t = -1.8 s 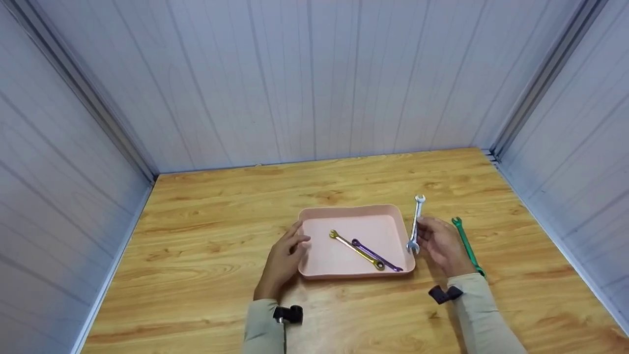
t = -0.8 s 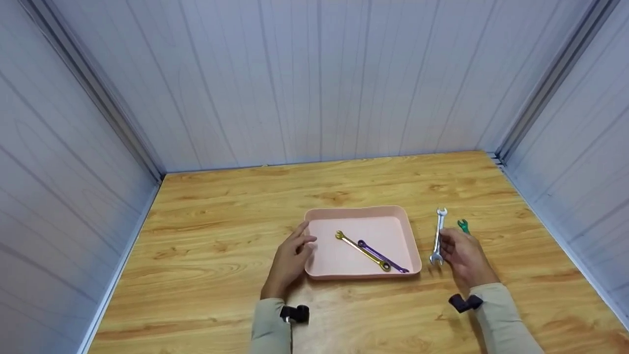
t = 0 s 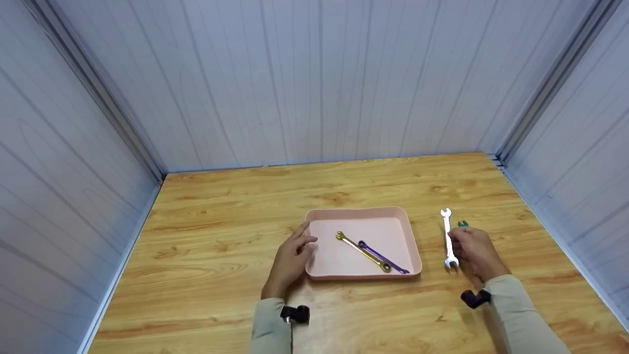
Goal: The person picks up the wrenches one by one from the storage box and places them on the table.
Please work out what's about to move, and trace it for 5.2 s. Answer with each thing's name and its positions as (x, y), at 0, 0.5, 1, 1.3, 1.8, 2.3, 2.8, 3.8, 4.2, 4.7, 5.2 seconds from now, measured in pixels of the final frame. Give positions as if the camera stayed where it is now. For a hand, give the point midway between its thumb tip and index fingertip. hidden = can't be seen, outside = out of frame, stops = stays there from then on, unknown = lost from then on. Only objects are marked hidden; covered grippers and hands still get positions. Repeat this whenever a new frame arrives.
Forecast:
silver open-end wrench: (448, 239) (452, 243) (455, 244) (454, 245) (460, 246) (461, 245) (463, 246) (460, 247) (460, 248) (460, 248) hidden
right hand: (444, 232) (448, 234) (449, 236) (449, 236) (454, 236) (455, 233) (458, 233) (463, 231) (462, 229) (448, 227) (428, 221)

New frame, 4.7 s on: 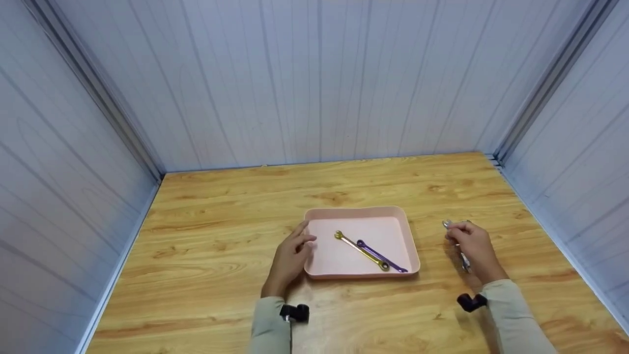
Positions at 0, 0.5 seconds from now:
right hand: (445, 226) (426, 220)

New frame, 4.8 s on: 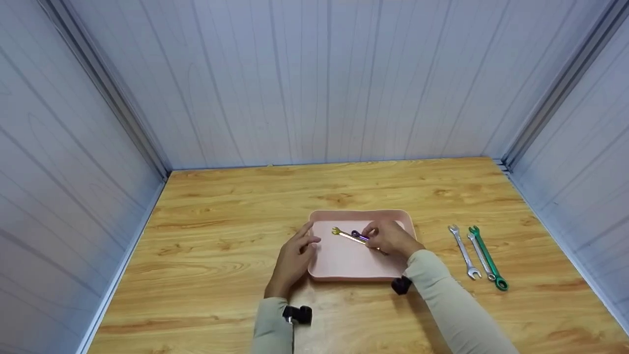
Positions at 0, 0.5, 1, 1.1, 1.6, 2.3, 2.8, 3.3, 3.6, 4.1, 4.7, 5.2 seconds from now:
purple wrench: (366, 237) (368, 234) (371, 234) (371, 235) (368, 235) (367, 235) (369, 234) (375, 236) (376, 231) (381, 225) stops
right hand: (363, 240) (367, 234) (374, 235) (374, 236) (371, 235) (372, 239) (373, 240) (373, 239) (373, 235) (375, 225) stops

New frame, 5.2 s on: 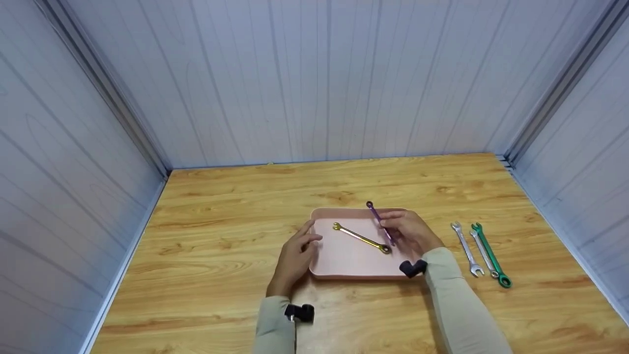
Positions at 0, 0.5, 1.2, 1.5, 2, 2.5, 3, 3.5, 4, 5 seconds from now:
purple wrench: (381, 223) (384, 223) (391, 215) (398, 215) (405, 216) (413, 215) (419, 220) (423, 223) (427, 224) (433, 231)
right hand: (376, 220) (378, 220) (386, 213) (393, 212) (401, 212) (408, 211) (412, 216) (418, 218) (422, 220) (426, 227)

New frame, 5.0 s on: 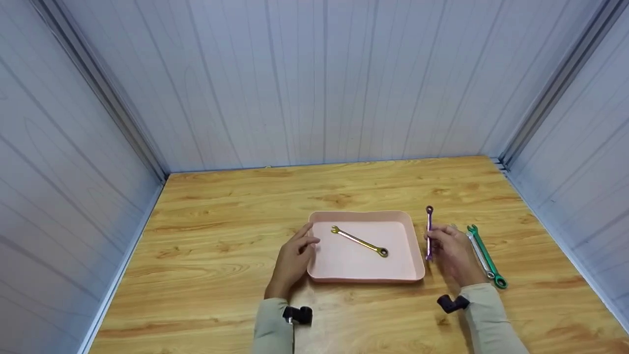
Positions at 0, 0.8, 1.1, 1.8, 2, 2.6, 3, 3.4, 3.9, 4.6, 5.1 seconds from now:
purple wrench: (429, 233) (433, 240) (436, 243) (446, 246) (447, 244) (461, 245) (458, 249) stops
right hand: (423, 229) (430, 234) (434, 235) (444, 237) (445, 236) (456, 239) (452, 242) (452, 242) (457, 237) (440, 231) (420, 227)

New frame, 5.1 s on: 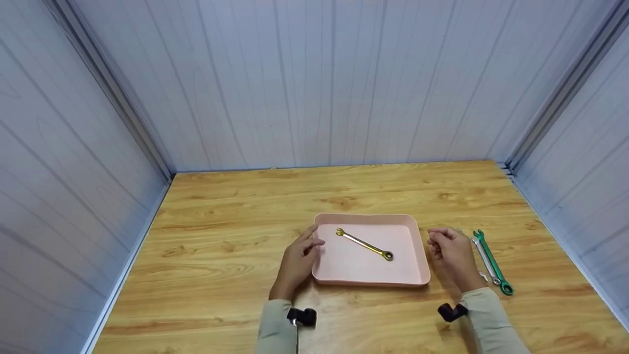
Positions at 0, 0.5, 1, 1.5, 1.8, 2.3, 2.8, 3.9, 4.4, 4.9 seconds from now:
right hand: (426, 231) (410, 228) (403, 229) (393, 227) (389, 226) (385, 225) (377, 229) (366, 240) (365, 245) (364, 246)

